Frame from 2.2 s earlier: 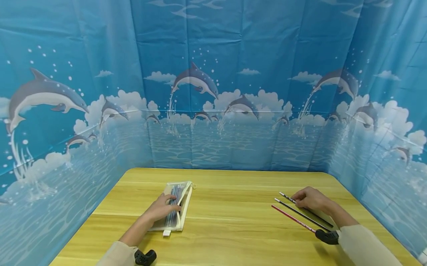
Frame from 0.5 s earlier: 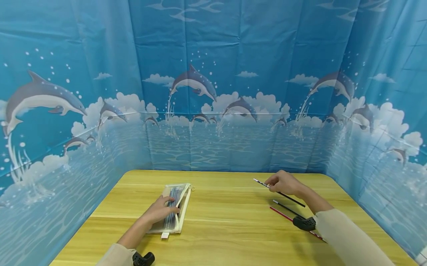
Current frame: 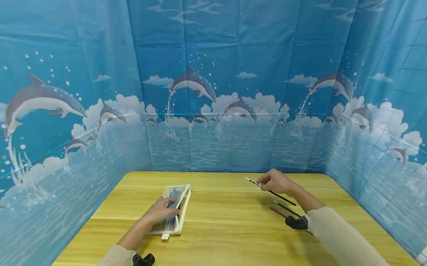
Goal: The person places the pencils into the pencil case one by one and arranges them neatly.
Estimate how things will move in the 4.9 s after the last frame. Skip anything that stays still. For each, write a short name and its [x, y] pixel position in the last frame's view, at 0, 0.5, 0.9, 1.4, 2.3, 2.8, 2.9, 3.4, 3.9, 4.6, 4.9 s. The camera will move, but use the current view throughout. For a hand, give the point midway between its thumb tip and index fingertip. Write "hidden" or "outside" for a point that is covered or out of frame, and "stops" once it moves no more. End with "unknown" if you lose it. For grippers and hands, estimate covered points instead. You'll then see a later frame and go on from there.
black pencil with white pattern: [270, 191] [260, 193] [250, 192] [234, 196] [208, 206] [195, 207] [192, 208] [185, 210] hidden hidden hidden
right hand: [265, 186] [255, 187] [245, 188] [231, 190] [209, 197] [196, 200] [195, 200] [189, 199] [186, 201] [191, 196] [193, 194]

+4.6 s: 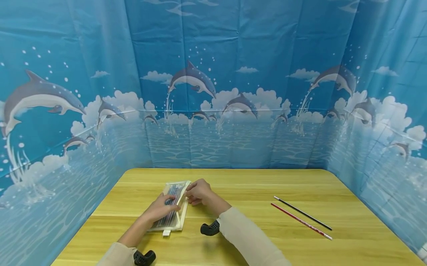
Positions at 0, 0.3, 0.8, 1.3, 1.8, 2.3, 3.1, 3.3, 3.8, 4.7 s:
right hand: [191, 192] [194, 191] [198, 188] [206, 186] [219, 181] [233, 180] [258, 182] [264, 184] [280, 189] [296, 205]

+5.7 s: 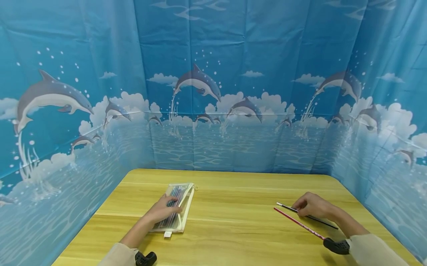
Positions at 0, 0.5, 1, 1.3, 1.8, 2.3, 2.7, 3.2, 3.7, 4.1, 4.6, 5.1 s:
black pencil: [307, 216] [303, 208] [300, 201] [294, 198] [278, 196] [259, 198] [253, 200] [245, 201] [234, 202] [225, 203] [218, 205] [207, 204]
right hand: [301, 212] [298, 204] [293, 197] [288, 195] [273, 190] [257, 190] [252, 192] [245, 193] [236, 194] [229, 194] [222, 195] [212, 195]

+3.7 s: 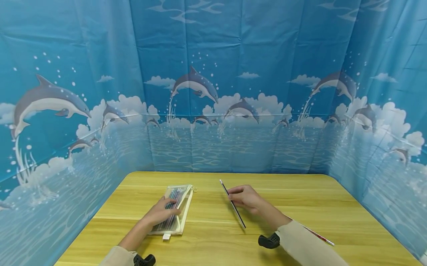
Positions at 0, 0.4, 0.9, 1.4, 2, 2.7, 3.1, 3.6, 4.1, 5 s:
black pencil: [232, 203] [223, 204] [216, 206] [206, 206] [195, 207] [186, 209] [183, 210] hidden hidden hidden
right hand: [234, 194] [227, 195] [220, 196] [211, 196] [201, 198] [192, 200] [192, 201] [189, 202] [190, 199] [201, 190]

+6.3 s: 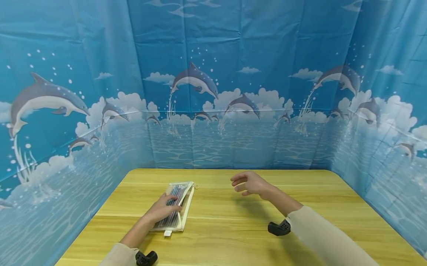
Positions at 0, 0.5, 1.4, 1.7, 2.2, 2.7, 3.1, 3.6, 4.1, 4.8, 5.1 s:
red pencil: [304, 222] [304, 222] [304, 222] [304, 222] [303, 221] [303, 219] [300, 217] [289, 207] [279, 200] [271, 198] [266, 198]
right hand: [240, 184] [255, 187] [281, 197] [290, 202] [300, 213] [299, 214] [295, 212] [285, 200] [276, 194] [268, 192] [263, 192]

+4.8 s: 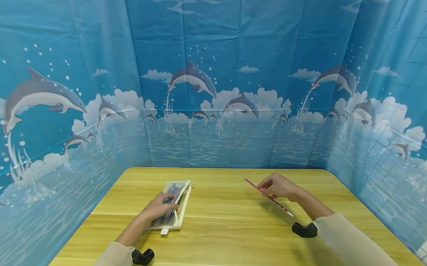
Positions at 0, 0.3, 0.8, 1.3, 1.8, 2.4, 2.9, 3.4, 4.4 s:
red pencil: [269, 197] [264, 197] [255, 197] [244, 198] [235, 198] [218, 200] [209, 203] [197, 205] [182, 208]
right hand: [266, 191] [261, 191] [252, 190] [242, 191] [234, 191] [218, 193] [211, 196] [200, 199] [188, 195]

